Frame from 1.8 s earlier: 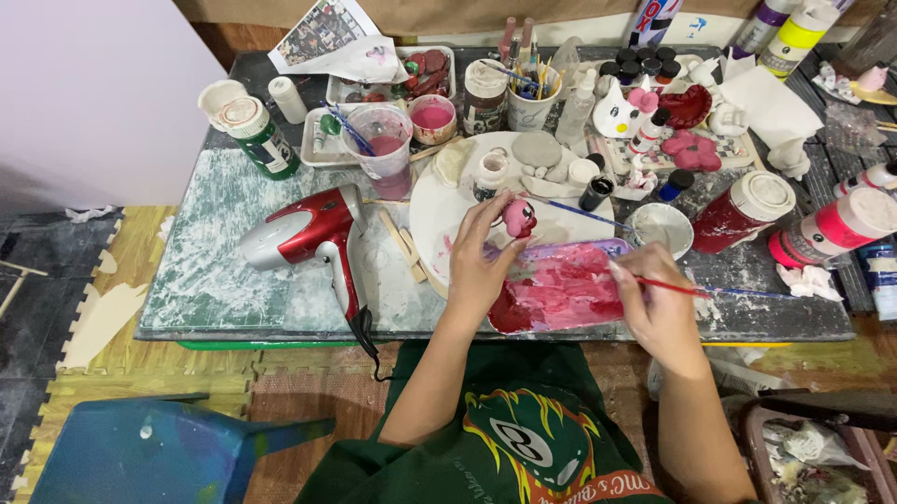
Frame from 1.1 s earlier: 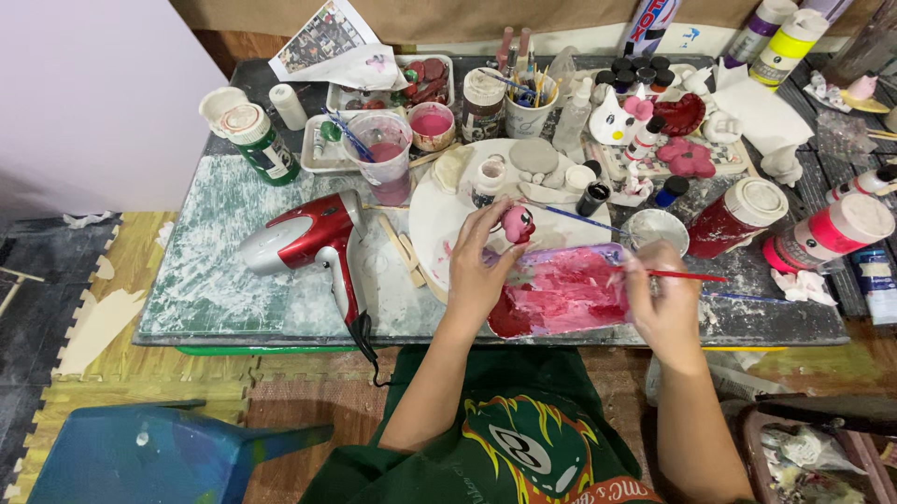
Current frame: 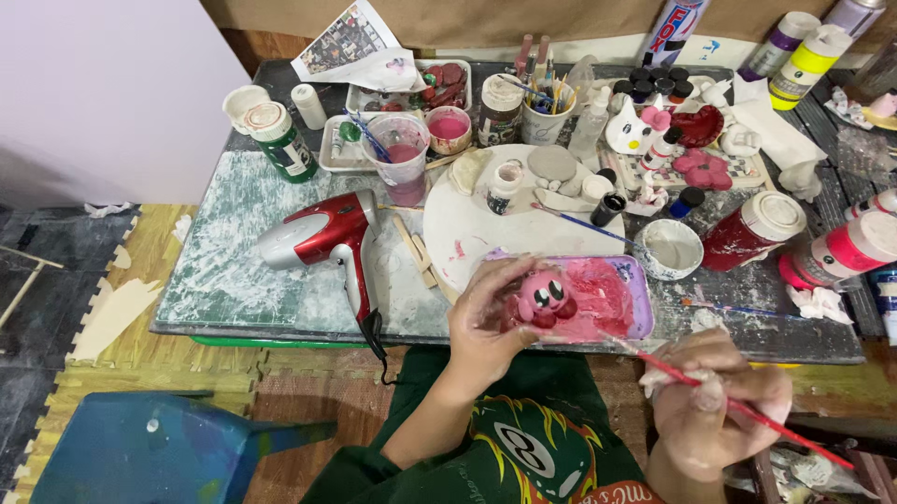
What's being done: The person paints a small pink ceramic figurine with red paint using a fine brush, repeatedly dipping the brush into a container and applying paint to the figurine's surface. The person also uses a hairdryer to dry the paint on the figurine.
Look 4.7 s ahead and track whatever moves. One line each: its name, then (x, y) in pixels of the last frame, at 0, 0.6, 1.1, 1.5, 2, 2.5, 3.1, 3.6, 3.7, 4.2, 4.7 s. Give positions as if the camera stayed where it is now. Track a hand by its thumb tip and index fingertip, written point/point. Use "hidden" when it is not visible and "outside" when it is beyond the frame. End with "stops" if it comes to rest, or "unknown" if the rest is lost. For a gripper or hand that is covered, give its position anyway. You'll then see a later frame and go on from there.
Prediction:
small pink ceramic figurine: (544, 300) (552, 311) (552, 312) (550, 312) (550, 311) (548, 312) (550, 314) (550, 315) (551, 315) (543, 310) (470, 256)
fine red-handled paintbrush: (715, 395) (675, 411) (676, 412) (671, 409) (669, 411) (677, 409) (674, 408) (672, 408) (672, 408) (720, 413) (677, 192)
left hand: (544, 331)/(526, 261) (557, 343)/(530, 275) (557, 343)/(532, 277) (556, 341)/(531, 276) (554, 340)/(529, 275) (553, 342)/(528, 277) (552, 344)/(531, 281) (554, 345)/(530, 282) (554, 345)/(531, 283) (546, 339)/(523, 276) (471, 284)/(455, 227)
right hand: (705, 382)/(730, 381) (674, 400)/(695, 407) (670, 402)/(700, 409) (656, 400)/(675, 401) (663, 402)/(699, 405) (674, 400)/(716, 405) (670, 398)/(710, 401) (668, 393)/(692, 401) (669, 395)/(701, 402) (717, 388)/(746, 394) (682, 183)/(675, 195)

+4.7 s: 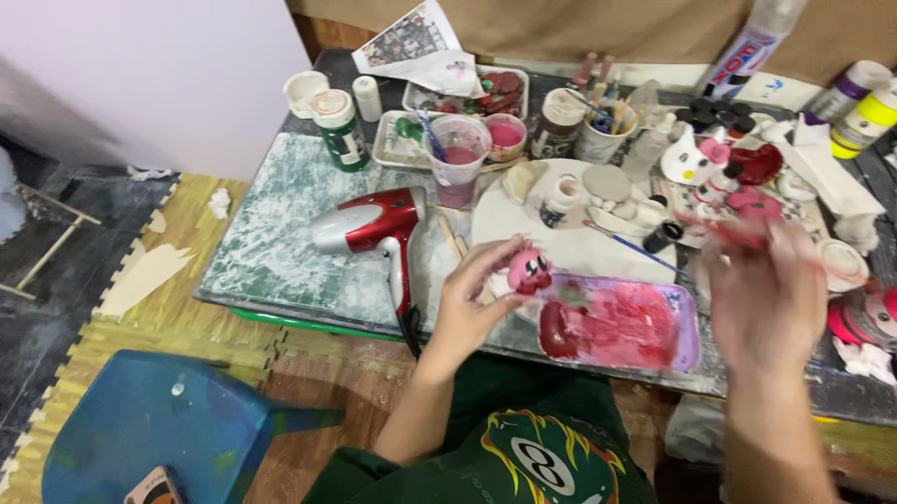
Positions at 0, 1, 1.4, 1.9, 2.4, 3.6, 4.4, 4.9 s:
small pink ceramic figurine: (528, 272) (485, 215) (486, 213) (482, 213) (543, 269) (680, 331) (616, 288) (571, 276)
fine red-handled paintbrush: (757, 238) (480, 119) (482, 118) (579, 91) outside (752, 374) (733, 334) (797, 301)
purple palette tray with red and pink paint: (617, 322) (617, 322) (617, 322) (617, 322) (617, 322) (643, 381) (633, 330) (589, 285)
left hand: (525, 300)/(519, 241) (491, 236)/(449, 169) (491, 234)/(448, 169) (482, 235)/(447, 170) (535, 297)/(522, 215) (674, 360)/(669, 278) (612, 316)/(594, 238) (573, 299)/(545, 237)
right hand: (764, 230)/(755, 241) (474, 124)/(486, 115) (476, 133)/(481, 125) (575, 88)/(587, 94) outside (774, 365)/(746, 366) (695, 328)/(723, 355) (832, 300)/(780, 283)

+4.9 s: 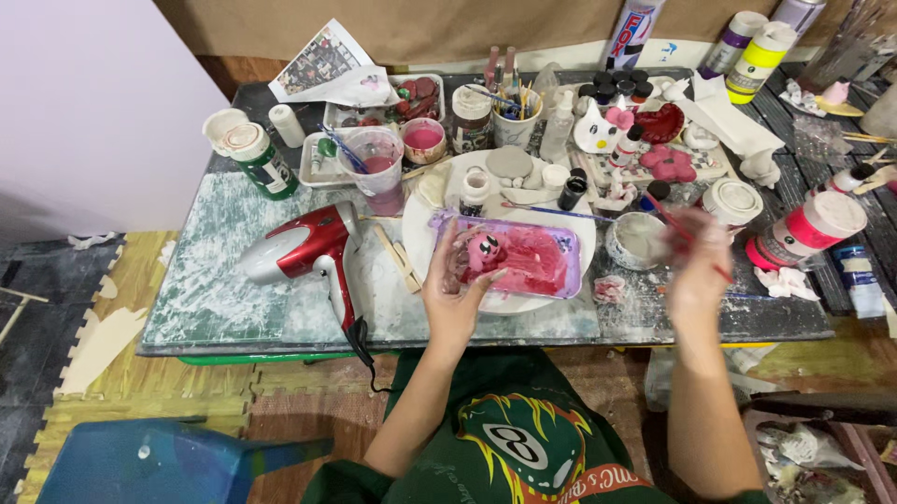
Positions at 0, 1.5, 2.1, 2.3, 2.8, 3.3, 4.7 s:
small pink ceramic figurine: (485, 252) (437, 222) (439, 214) (445, 212) (494, 236) stops
fine red-handled paintbrush: (684, 232) (598, 179) (527, 138) (587, 133) (517, 158) (536, 163) (559, 197)
left hand: (492, 273)/(453, 221) (441, 244)/(410, 195) (441, 236)/(415, 188) (451, 236)/(425, 180) (487, 265)/(466, 174) (495, 269)/(482, 179) (490, 265)/(478, 177)
right hand: (709, 224)/(669, 219) (590, 174)/(585, 179) (523, 130)/(523, 142) (582, 120)/(560, 140) (513, 160)/(504, 165) (535, 165)/(518, 167) (559, 186)/(548, 193)

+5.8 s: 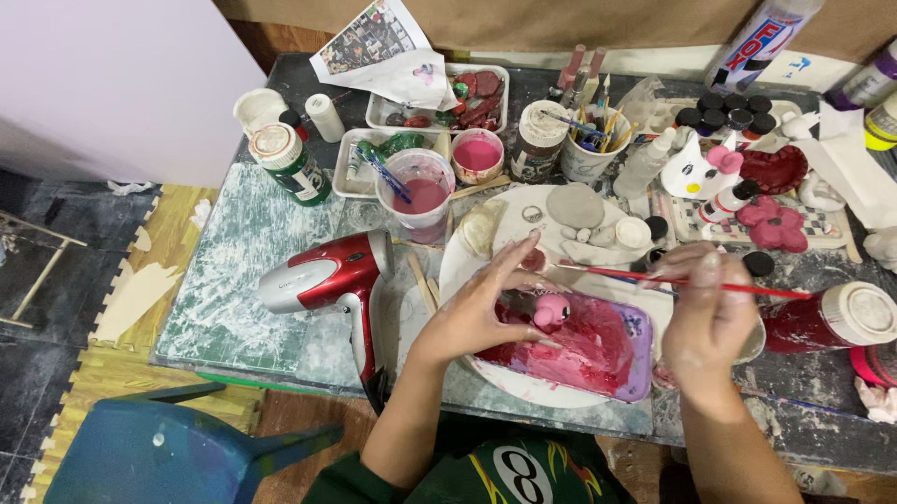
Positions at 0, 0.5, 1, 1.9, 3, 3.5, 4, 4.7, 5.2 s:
small pink ceramic figurine: (551, 311) (553, 299) (592, 411) (594, 480) stops
fine red-handled paintbrush: (680, 281) (721, 303) outside outside outside outside outside outside outside
left hand: (542, 343)/(532, 232) (551, 331)/(524, 220) (583, 449)/(543, 335) outside/(549, 386) stops
right hand: (704, 263)/(672, 277) (819, 312)/(756, 317) outside outside outside outside outside outside outside

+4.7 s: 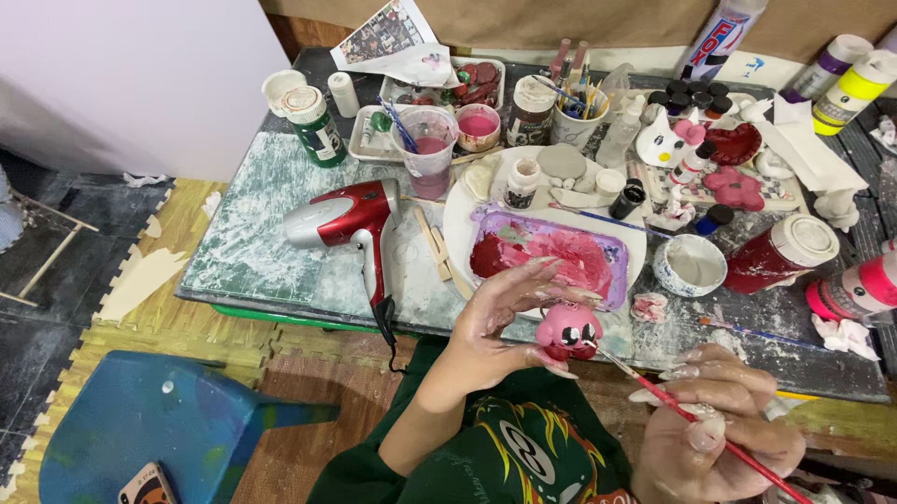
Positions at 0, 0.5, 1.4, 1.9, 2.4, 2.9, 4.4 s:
small pink ceramic figurine: (569, 332) (569, 332) (573, 328) (569, 326) (569, 326) (566, 319) (541, 270)
fine red-handled paintbrush: (698, 424) (697, 425) (674, 423) (666, 422) (666, 422) (709, 426) (750, 393)
left hand: (548, 364)/(535, 267) (549, 366)/(534, 267) (556, 361)/(540, 265) (559, 359)/(536, 261) (560, 360)/(539, 260) (557, 354)/(536, 254) (535, 298)/(511, 210)
right hand: (707, 423)/(721, 420) (708, 428)/(725, 422) (691, 435)/(718, 423) (680, 425)/(708, 422) (675, 425)/(710, 419) (737, 436)/(749, 428) (744, 378)/(745, 377)

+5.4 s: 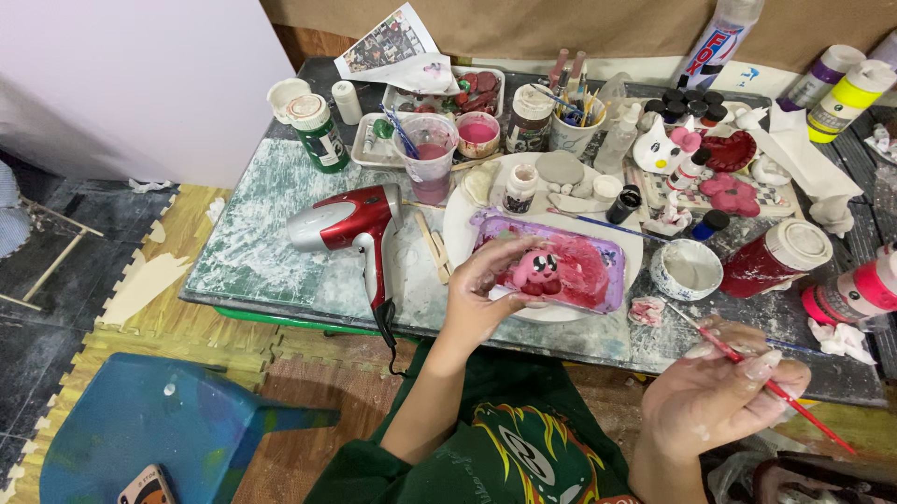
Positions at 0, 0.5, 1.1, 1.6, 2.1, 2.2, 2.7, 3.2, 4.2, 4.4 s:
small pink ceramic figurine: (535, 272) (537, 271) (551, 289) (543, 309) (548, 316) (550, 320) (548, 325) (547, 323) (550, 310) (549, 310)
fine red-handled paintbrush: (757, 375) (745, 368) (736, 363) (742, 364) (721, 408) (707, 406) (697, 401) (710, 406) (659, 412) (658, 411)
left hand: (535, 300)/(527, 241) (545, 298)/(519, 236) (545, 308)/(503, 254) (530, 338)/(501, 244) (525, 341)/(512, 253) (526, 343)/(512, 256) (530, 354)/(512, 260) (526, 352)/(512, 260) (534, 335)/(523, 260) (533, 335)/(524, 260)
right hand: (765, 365)/(745, 368) (747, 356)/(739, 359) (740, 350)/(730, 359) (747, 355)/(736, 361) (716, 401)/(733, 393) (700, 400)/(723, 389) (678, 387)/(705, 384) (697, 396)/(726, 390) (651, 395)/(683, 397) (649, 388)/(662, 395)

